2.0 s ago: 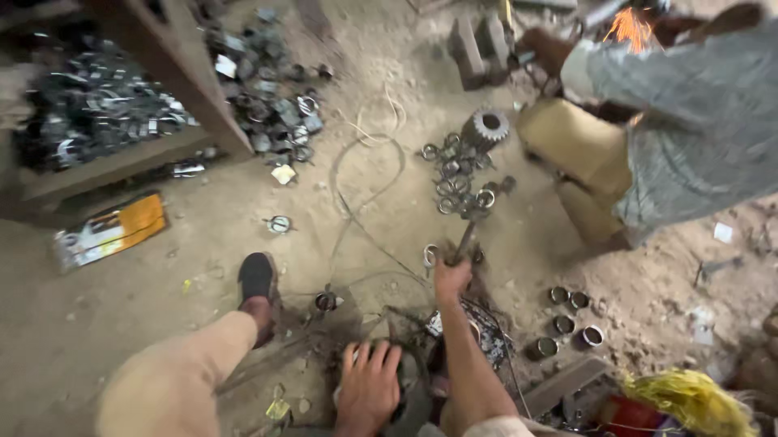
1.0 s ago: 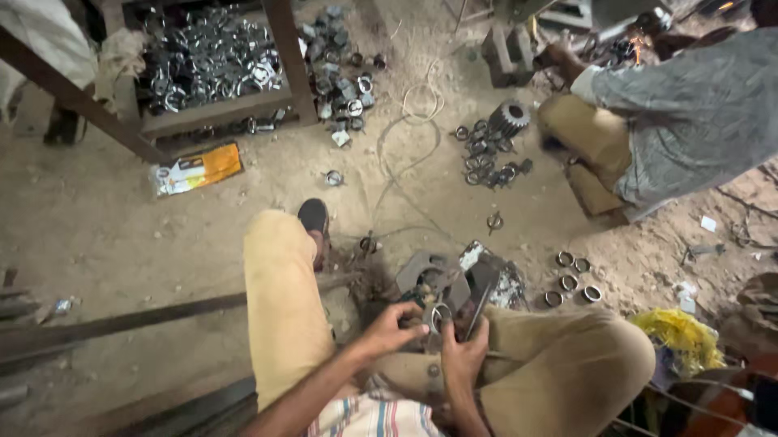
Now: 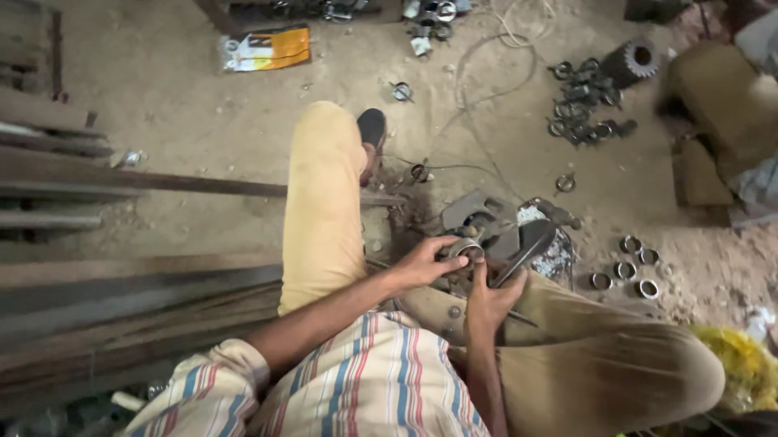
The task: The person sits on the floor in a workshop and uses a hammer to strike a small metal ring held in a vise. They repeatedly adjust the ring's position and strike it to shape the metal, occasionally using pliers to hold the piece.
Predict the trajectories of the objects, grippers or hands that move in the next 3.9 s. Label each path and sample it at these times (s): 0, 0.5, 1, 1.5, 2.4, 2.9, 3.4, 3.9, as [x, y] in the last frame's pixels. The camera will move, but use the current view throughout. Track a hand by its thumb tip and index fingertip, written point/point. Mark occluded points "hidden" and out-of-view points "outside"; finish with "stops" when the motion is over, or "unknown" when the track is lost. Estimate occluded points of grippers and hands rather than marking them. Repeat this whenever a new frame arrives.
hammer: [520, 259] [501, 262] [506, 253] [516, 255] [535, 265] [501, 266] [515, 271] [494, 258]
metal ring clamp: [467, 252] [445, 205] [458, 206] [466, 208] stops
pliers: [467, 232] [467, 232] [467, 232] [467, 232] [449, 262] [450, 166] [590, 205] [577, 226]
left hand: [464, 266]/[468, 251] [440, 194]/[451, 202] [468, 221]/[459, 190] [476, 227]/[459, 179] [437, 284]/[428, 260] [465, 203]/[445, 185] [643, 226]/[601, 198] [500, 210]/[504, 181]
right hand: [480, 260]/[497, 262] [484, 276]/[484, 274] [493, 271]/[494, 266] [497, 275]/[502, 270] [515, 281]/[520, 278] [493, 273]/[501, 268] [499, 285]/[507, 278] [492, 274]/[489, 270]

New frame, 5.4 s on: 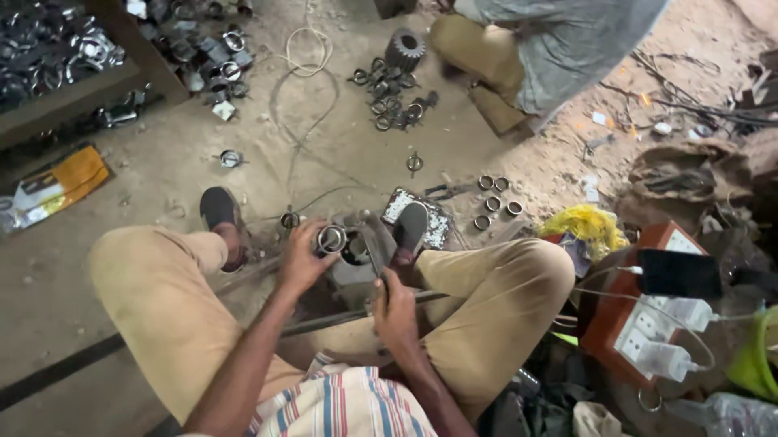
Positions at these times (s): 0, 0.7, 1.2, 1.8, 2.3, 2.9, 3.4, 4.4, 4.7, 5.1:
hammer: [376, 259] [384, 268] [363, 259] [386, 255] [377, 263] [394, 249] [391, 251] [403, 257] [382, 254] [388, 256]
metal ring clamp: [331, 239] [332, 241] [331, 240] [337, 239] [337, 240] [340, 241] [341, 243] [334, 240] [330, 239] [308, 230]
left hand: [339, 252]/[327, 222] [344, 252]/[324, 225] [347, 252]/[329, 224] [350, 251]/[333, 224] [349, 252]/[332, 227] [353, 255]/[336, 226] [353, 256]/[336, 226] [347, 254]/[329, 226] [344, 251]/[326, 226] [323, 236]/[308, 211]
right hand: [379, 279]/[380, 269] [391, 302]/[393, 268] [380, 296]/[372, 261] [397, 291]/[395, 260] [381, 290]/[382, 281] [395, 285]/[401, 278] [393, 288]/[397, 282] [393, 291]/[398, 284] [386, 291]/[391, 283] [382, 286]/[391, 270]

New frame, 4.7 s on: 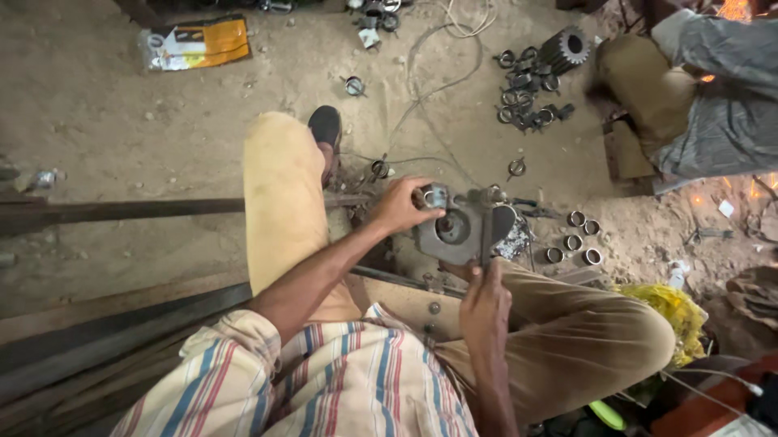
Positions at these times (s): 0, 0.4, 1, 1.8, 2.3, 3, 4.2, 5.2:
hammer: [486, 233] [482, 237] [483, 325] [478, 232] [478, 235] [476, 234] [474, 232] [513, 243]
metal ring clamp: [433, 197] [420, 180] [414, 174] [420, 174] [423, 176] [425, 182] [433, 192] [433, 203]
left hand: [444, 214]/[434, 182] [432, 191]/[427, 162] [409, 160]/[422, 160] [418, 170]/[429, 162] [431, 179]/[431, 165] [435, 183]/[433, 168] [450, 210]/[437, 177] [444, 221]/[441, 186]
right hand: [477, 269]/[481, 263] [465, 262]/[480, 251] [477, 299]/[486, 287] [460, 262]/[476, 250] [467, 260]/[476, 252] [466, 258]/[469, 260] [464, 257]/[471, 250] [501, 274]/[496, 270]

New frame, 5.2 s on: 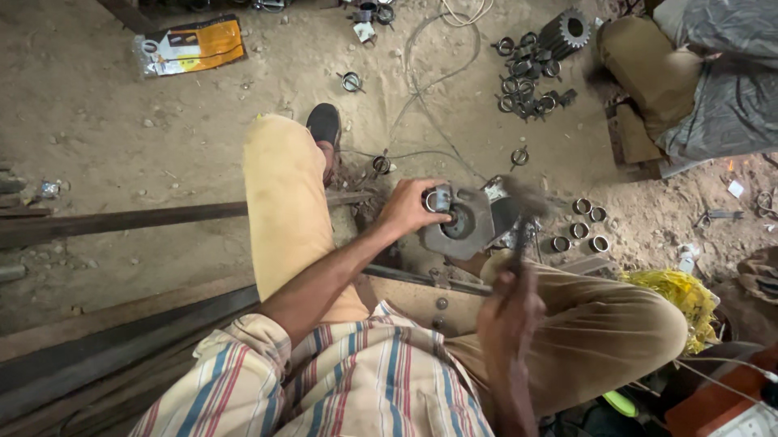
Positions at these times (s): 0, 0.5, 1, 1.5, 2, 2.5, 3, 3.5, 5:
hammer: [520, 240] [490, 231] [486, 231] [477, 238] [483, 234] [483, 230] [463, 228] [466, 226] [494, 230]
metal ring clamp: [438, 200] [436, 197] [441, 201] [441, 204] [444, 205] [438, 184] [442, 187] [442, 178] [443, 197]
left hand: [449, 219]/[445, 183] [448, 215]/[443, 182] [452, 222]/[448, 185] [454, 224]/[448, 188] [454, 223]/[449, 188] [448, 183]/[442, 177] [442, 174]/[448, 168] [417, 166]/[448, 152] [442, 206]/[450, 176]
right hand: [509, 272]/[503, 268] [488, 270]/[488, 267] [478, 266]/[484, 271] [475, 274]/[482, 276] [478, 268]/[488, 260] [474, 258]/[488, 247] [457, 255]/[462, 259] [459, 254]/[467, 250] [487, 267]/[499, 255]

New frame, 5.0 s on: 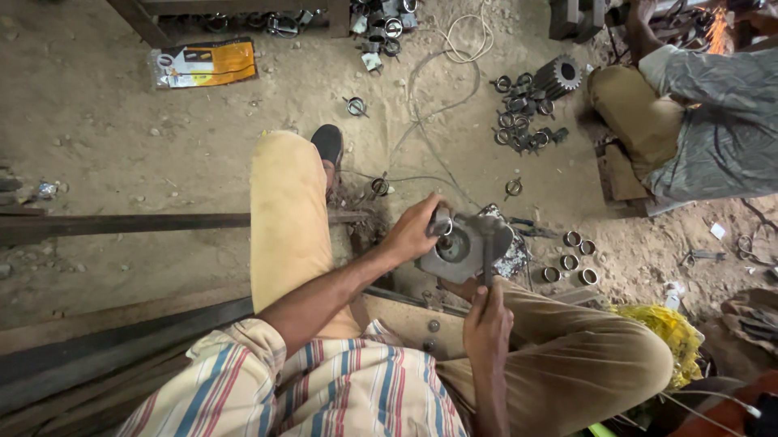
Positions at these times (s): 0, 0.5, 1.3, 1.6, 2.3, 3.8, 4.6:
hammer: [487, 257] [470, 250] [475, 254] [488, 253] [467, 255] stops
right hand: [479, 293]/[491, 283] [470, 284]/[470, 279] [469, 288]/[473, 286] [474, 289]/[478, 286] [457, 280]/[456, 284] stops

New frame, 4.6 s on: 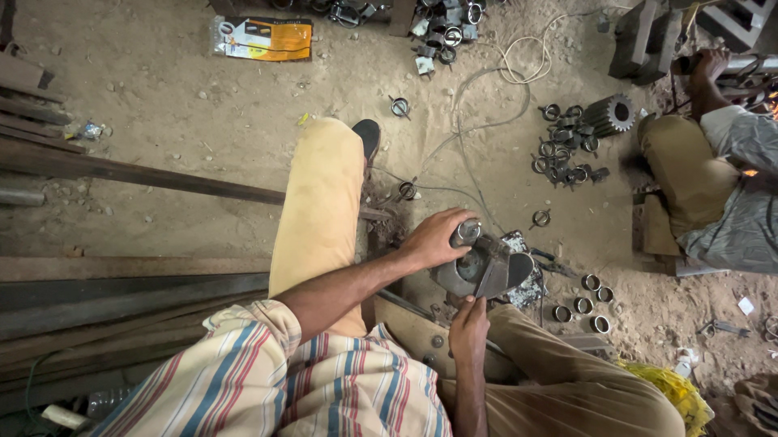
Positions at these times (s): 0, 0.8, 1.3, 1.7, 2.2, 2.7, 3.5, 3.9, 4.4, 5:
hammer: [484, 274] [484, 274] [500, 280] [483, 282] [480, 282] [507, 278] [494, 276] [512, 289] [506, 294] [482, 282]
left hand: [468, 251]/[476, 214] [467, 250]/[475, 214] [470, 253]/[477, 218] [466, 264]/[486, 232] [465, 266]/[483, 232] [467, 261]/[482, 228] stops
right hand: [470, 295]/[468, 298] [470, 296]/[468, 301] [485, 307]/[481, 307] [472, 323]/[484, 317] [468, 321]/[483, 314] [491, 315]/[507, 306] [480, 321]/[487, 306] [492, 326]/[491, 322] [486, 324]/[500, 319] [468, 315]/[484, 306]

